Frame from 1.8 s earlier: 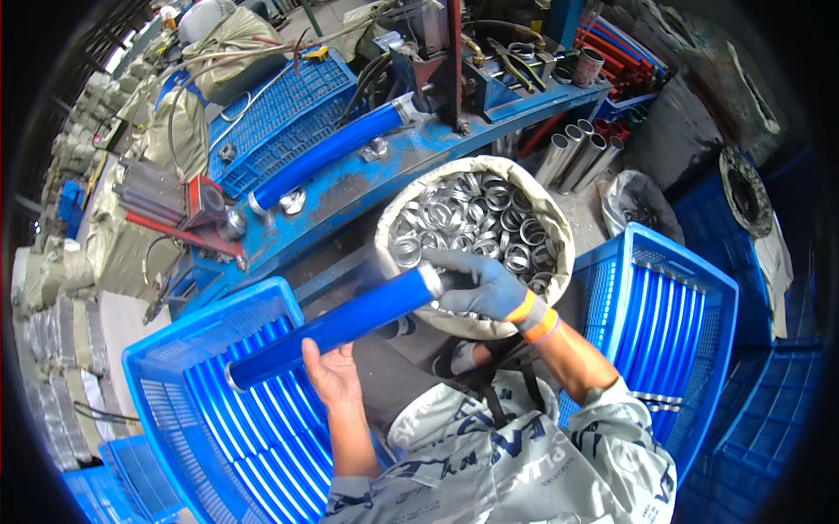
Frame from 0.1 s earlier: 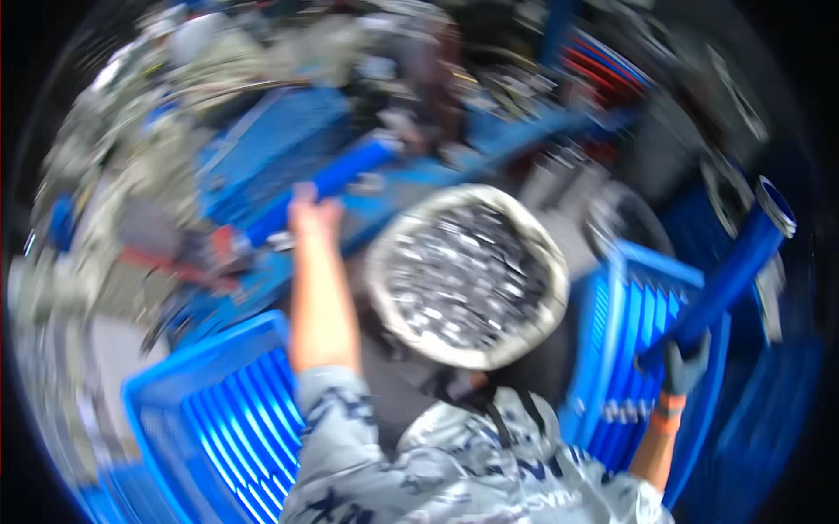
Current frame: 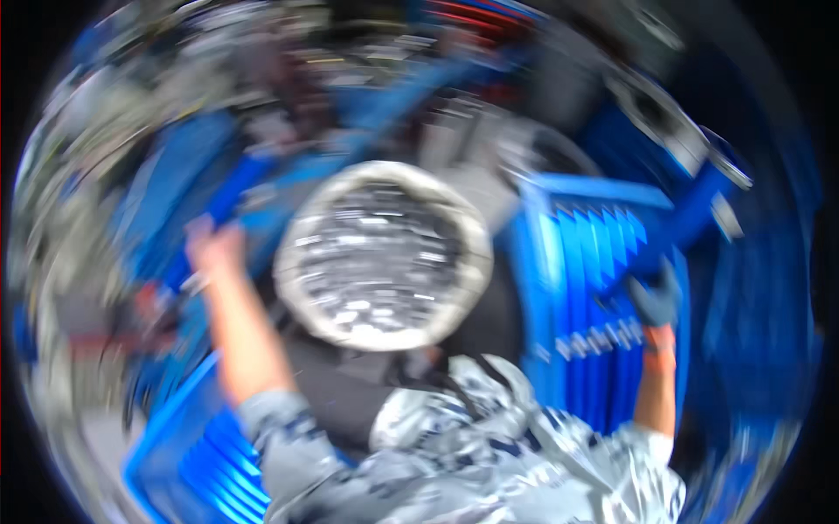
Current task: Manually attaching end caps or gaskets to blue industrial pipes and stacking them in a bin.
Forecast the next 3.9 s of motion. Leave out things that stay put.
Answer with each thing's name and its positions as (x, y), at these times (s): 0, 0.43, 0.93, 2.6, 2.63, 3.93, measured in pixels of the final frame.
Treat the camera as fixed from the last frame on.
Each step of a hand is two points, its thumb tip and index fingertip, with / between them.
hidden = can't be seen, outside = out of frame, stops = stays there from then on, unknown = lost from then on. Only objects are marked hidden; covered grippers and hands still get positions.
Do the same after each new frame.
blue metal pipe: (682, 225) (607, 374) hidden hidden hidden hidden
blue metal pipe: (220, 210) (178, 232) (162, 244) stops
blue metal pipe: hidden hidden hidden (281, 371) (294, 363) (228, 465)
silver ring end cap: hidden hidden hidden (384, 271) (389, 267) (112, 504)
left hand: (167, 238)/(170, 235) (162, 225)/(174, 226) (186, 427)/(184, 419) (272, 440)/(237, 417) (280, 434)/(249, 407) (269, 464)/(233, 430)
right hand: (618, 263)/(628, 240) (599, 400)/(609, 388) (579, 314)/(578, 309) (391, 291)/(370, 268) (399, 293)/(375, 266) (416, 270)/(381, 276)

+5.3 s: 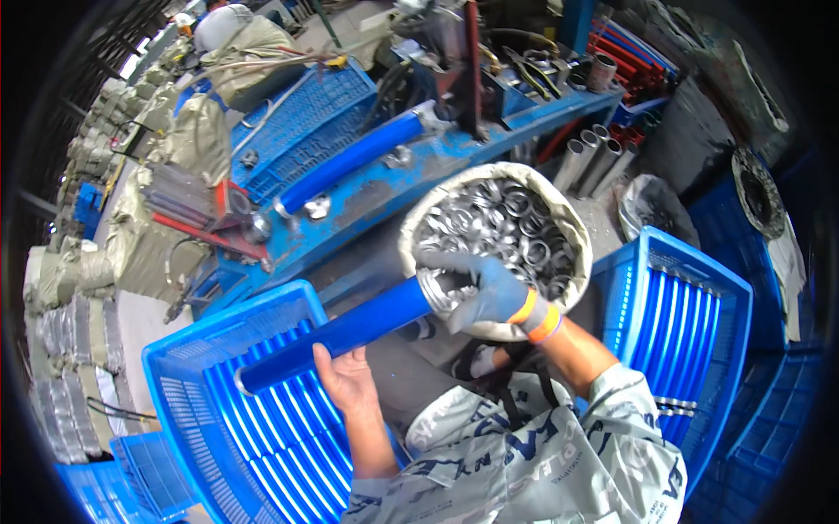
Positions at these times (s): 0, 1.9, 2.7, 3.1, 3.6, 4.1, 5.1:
blue metal pipe: (351, 156) (665, 463) hidden hidden hidden hidden hidden
blue metal pipe: (343, 333) (345, 148) (354, 158) stops
blue metal pipe: hidden hidden hidden (335, 372) (331, 372) (305, 397) (405, 341)
silver ring end cap: (243, 381) hidden hidden (283, 211) stops
silver ring end cap: (433, 290) hidden hidden (428, 122) stops
left hand: (319, 347)/(327, 321) (356, 147)/(371, 150) (292, 311)/(288, 304) (360, 416)/(352, 422) (354, 399)/(344, 414) (321, 410)/(321, 403) (408, 357)/(410, 318)
right hand: (452, 310)/(432, 253) (647, 479)/(660, 474) (646, 398)/(651, 392) (539, 268)/(542, 230) (543, 273)/(537, 253) (510, 285)/(499, 269) (496, 317)/(482, 270)

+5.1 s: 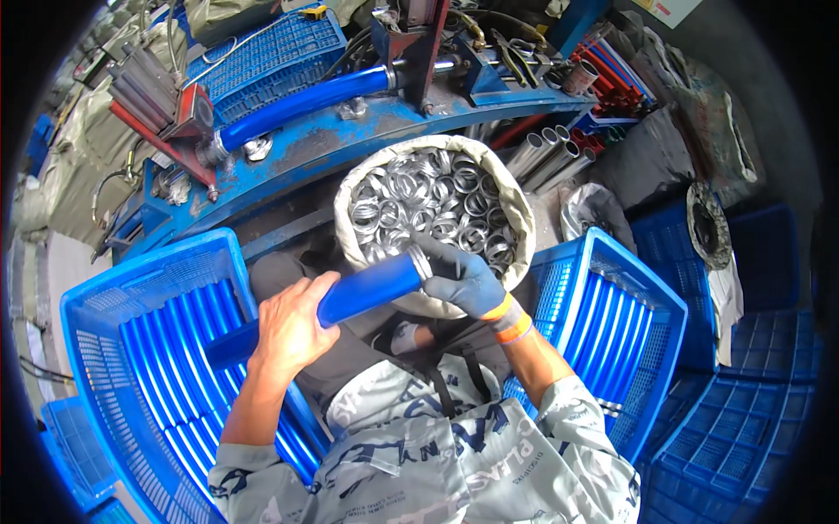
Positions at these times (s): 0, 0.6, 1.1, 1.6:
blue metal pipe: (325, 305) (264, 313) (315, 281) (274, 280)
silver ring end cap: (421, 263) (138, 304) (195, 315) (176, 331)
silver ring end cap: hidden hidden (437, 247) (372, 231)
left hand: (329, 322)/(335, 277) (205, 309)/(226, 289) (271, 294)/(284, 278) (231, 301)/(247, 280)
right hand: (430, 286)/(420, 234) (434, 227)/(432, 222) (443, 265)/(437, 231) (391, 231)/(380, 203)

